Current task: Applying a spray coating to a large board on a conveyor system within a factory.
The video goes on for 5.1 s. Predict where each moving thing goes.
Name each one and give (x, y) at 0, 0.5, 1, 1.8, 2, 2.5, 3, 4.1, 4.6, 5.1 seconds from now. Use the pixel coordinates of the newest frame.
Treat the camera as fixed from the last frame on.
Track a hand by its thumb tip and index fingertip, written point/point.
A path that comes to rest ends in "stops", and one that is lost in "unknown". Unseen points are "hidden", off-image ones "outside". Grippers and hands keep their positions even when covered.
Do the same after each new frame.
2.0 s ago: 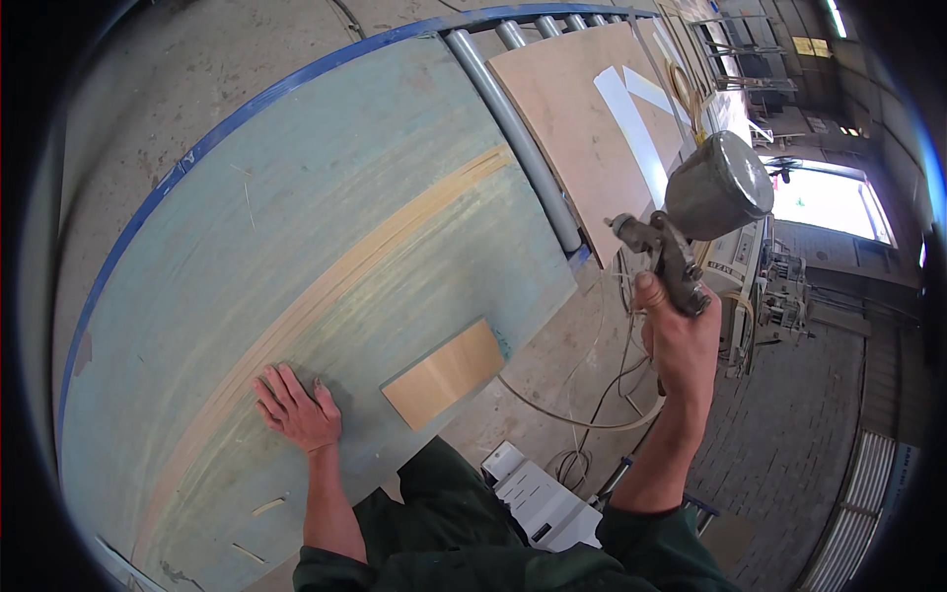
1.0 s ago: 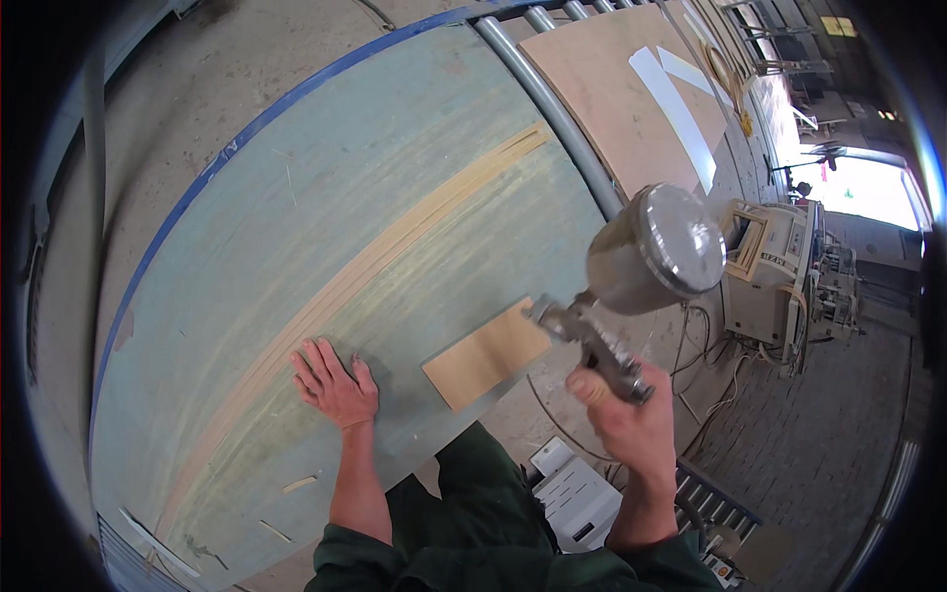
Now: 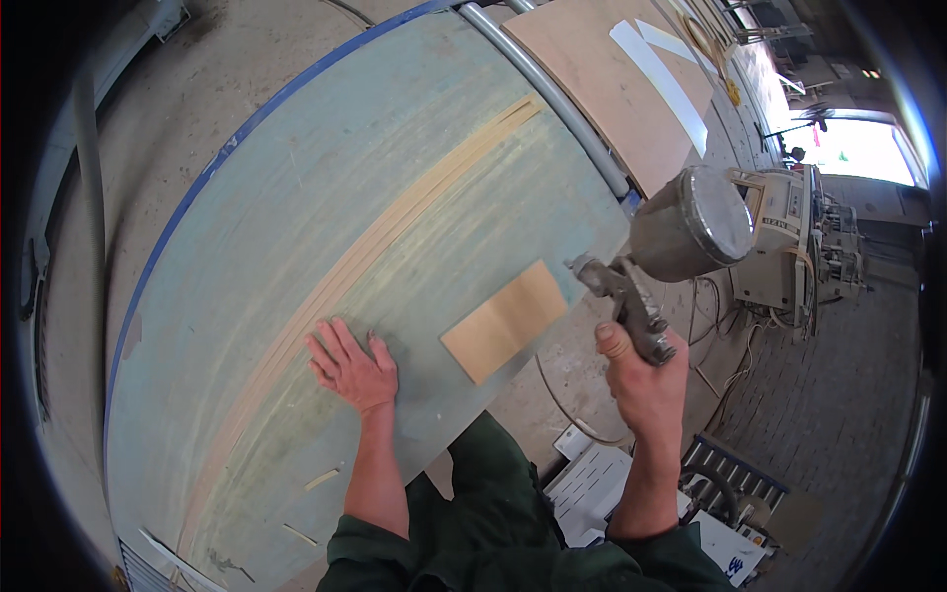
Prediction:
metal spray gun with cup: (661, 262) (535, 393) (624, 286) (452, 413) (421, 438) (518, 376) (519, 400) (495, 416) (478, 427) (582, 373)
left hand: (369, 340)/(334, 319) (300, 436)/(269, 421) (296, 436)/(259, 425) stops
right hand: (599, 325)/(611, 336) (478, 473)/(496, 467) (552, 342)/(564, 360) (408, 488)/(424, 464) (395, 512)/(392, 467) (463, 445)/(477, 443) (457, 461)/(471, 457) (436, 485)/(455, 483) (424, 503)/(438, 488) (509, 431)/(520, 439)

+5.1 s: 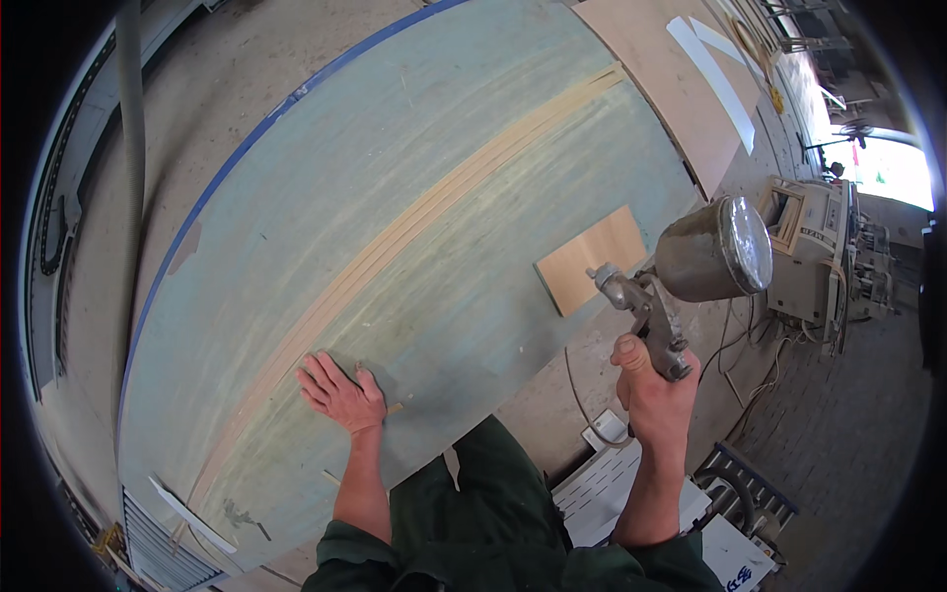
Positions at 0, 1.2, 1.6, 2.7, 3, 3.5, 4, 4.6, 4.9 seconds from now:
metal spray gun with cup: (684, 281) (590, 368) (616, 348) (743, 253) (678, 314) (483, 492) (533, 442) (664, 349) (703, 329)
left hand: (358, 370)/(318, 353) (361, 368)/(321, 351) (362, 367)/(322, 350) (359, 369)/(320, 352) (364, 366)/(324, 350) (315, 430)/(303, 419) (317, 432)/(295, 418) unknown
right hand: (620, 335)/(621, 352) (524, 445)/(539, 434) (542, 429)/(557, 406) (683, 282)/(678, 293) (613, 351)/(611, 375) (432, 523)/(449, 524) (468, 485)/(479, 485) (586, 387)/(594, 377) (627, 351)/(633, 338)

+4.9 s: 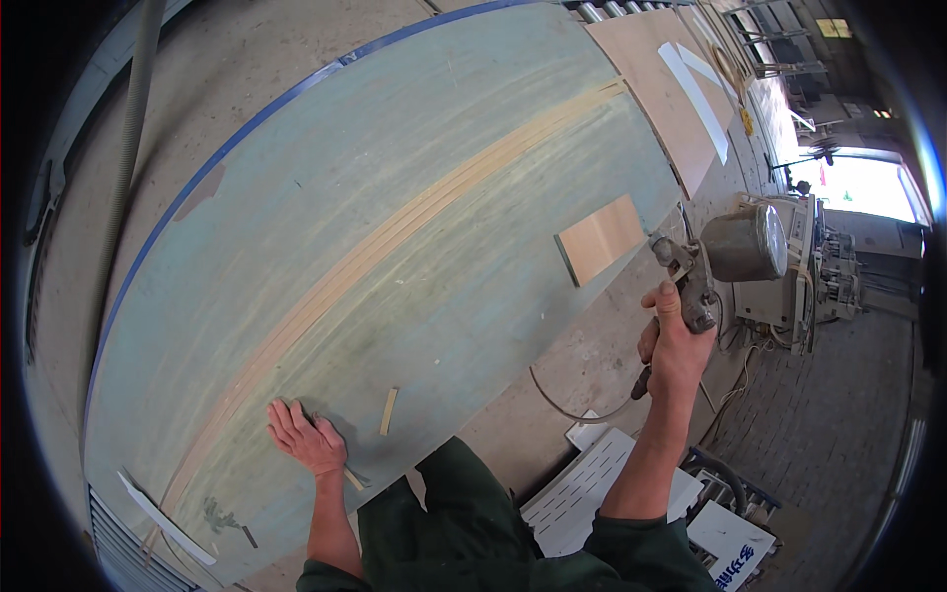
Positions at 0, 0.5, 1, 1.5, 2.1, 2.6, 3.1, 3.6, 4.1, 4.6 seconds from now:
metal spray gun with cup: (718, 263) (661, 297) (554, 383) (511, 394) (649, 296) (702, 259) (581, 380) (588, 381) (660, 341) (517, 418)
right hand: (662, 284)/(659, 281) (597, 339)/(598, 355) (486, 449)/(500, 450) (448, 479)/(463, 464) (587, 347)/(591, 355) (644, 283)/(635, 304) (510, 450)/(520, 431) (511, 456)/(522, 438) (586, 389)/(590, 398) (461, 496)/(473, 473)

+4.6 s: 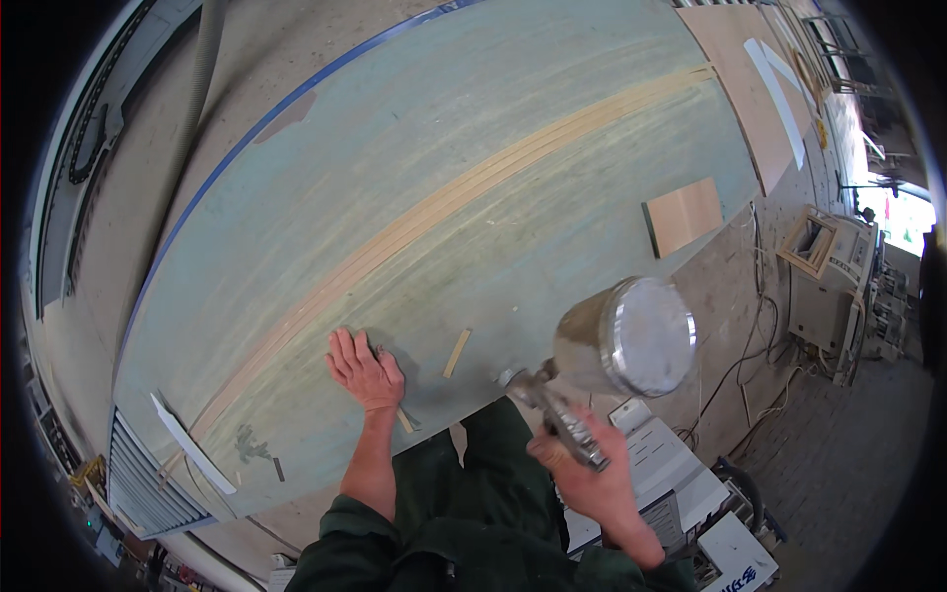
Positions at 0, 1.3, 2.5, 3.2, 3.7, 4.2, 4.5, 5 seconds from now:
metal spray gun with cup: (601, 366) (738, 302) (720, 299) (598, 386) (433, 488) (557, 468) (478, 477) (347, 486)
left hand: (378, 352)/(357, 331) (375, 355)/(354, 331) (377, 353)/(357, 332) (398, 347)/(372, 326) (311, 405)/(291, 392) (316, 402)/(286, 387) unknown
right hand: (532, 440)/(546, 418) (679, 337)/(672, 353) (653, 345)/(653, 353) (522, 438)/(535, 420) (388, 511)/(399, 510) (484, 469)/(494, 467) (412, 497)/(434, 488) (317, 522)/(330, 514)

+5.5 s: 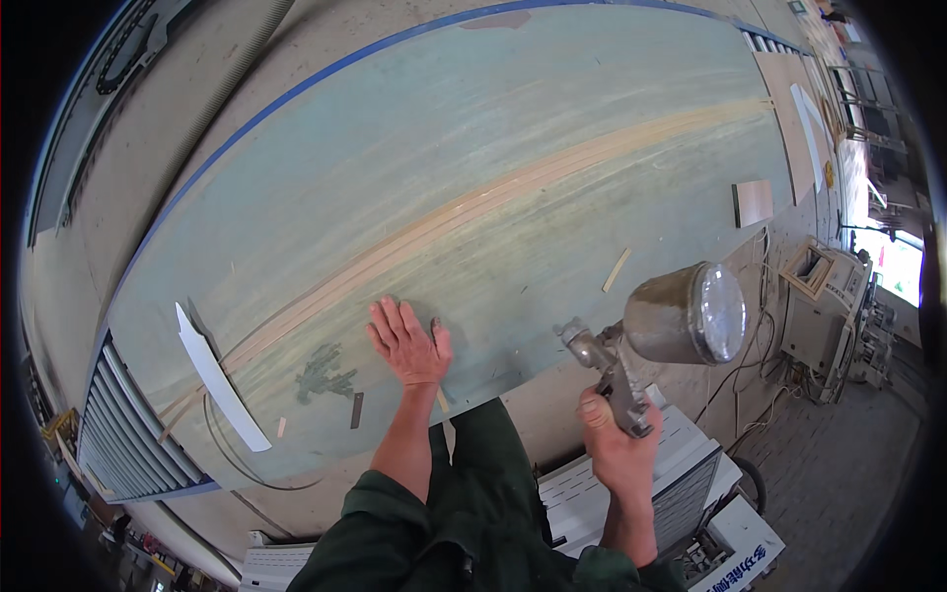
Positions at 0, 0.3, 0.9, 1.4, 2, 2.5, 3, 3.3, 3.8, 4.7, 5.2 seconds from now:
metal spray gun with cup: (654, 340) (699, 326) (761, 304) (770, 289) (715, 318) (637, 355) (530, 388) (607, 359) (724, 319) (681, 334) (532, 387)
right hand: (576, 401)/(583, 397) (633, 366)/(632, 367) (711, 317)/(705, 317) (723, 300)/(720, 293) (654, 350)/(652, 352) (566, 407)/(574, 405) (472, 456)/(484, 420) (531, 427)/(544, 396) (668, 347)/(669, 332) (612, 378)/(618, 379) (476, 454)/(489, 412)

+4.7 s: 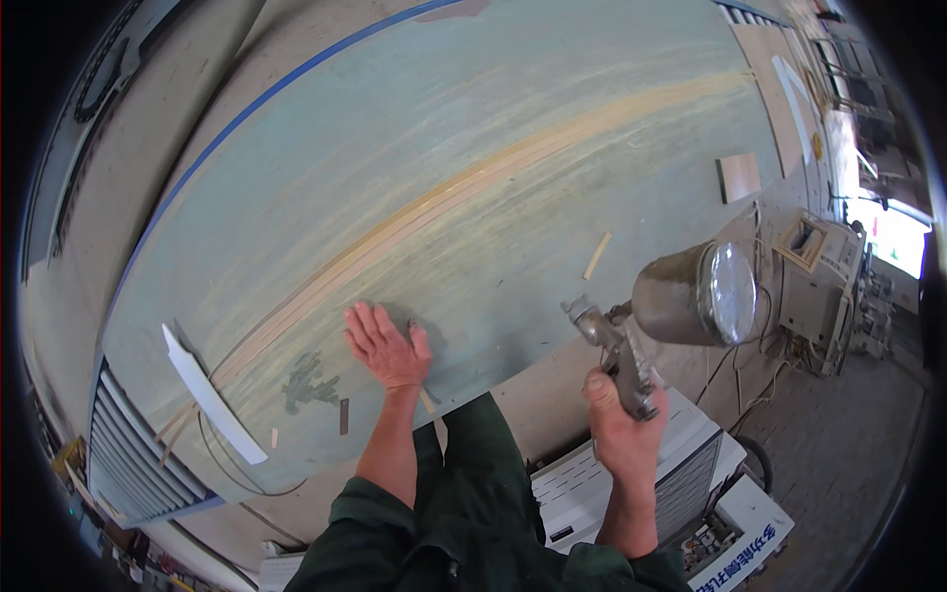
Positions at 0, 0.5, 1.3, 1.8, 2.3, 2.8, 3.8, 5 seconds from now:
metal spray gun with cup: (663, 323) (506, 387) (672, 309) (760, 259) (749, 279) (632, 351) (643, 356) (668, 352)
right hand: (589, 373)/(598, 373) (453, 458)/(464, 414) (607, 353)/(608, 361) (711, 275)/(703, 284) (696, 296)/(690, 298) (556, 407)/(567, 405) (569, 411)/(577, 414) (595, 398)/(599, 400)

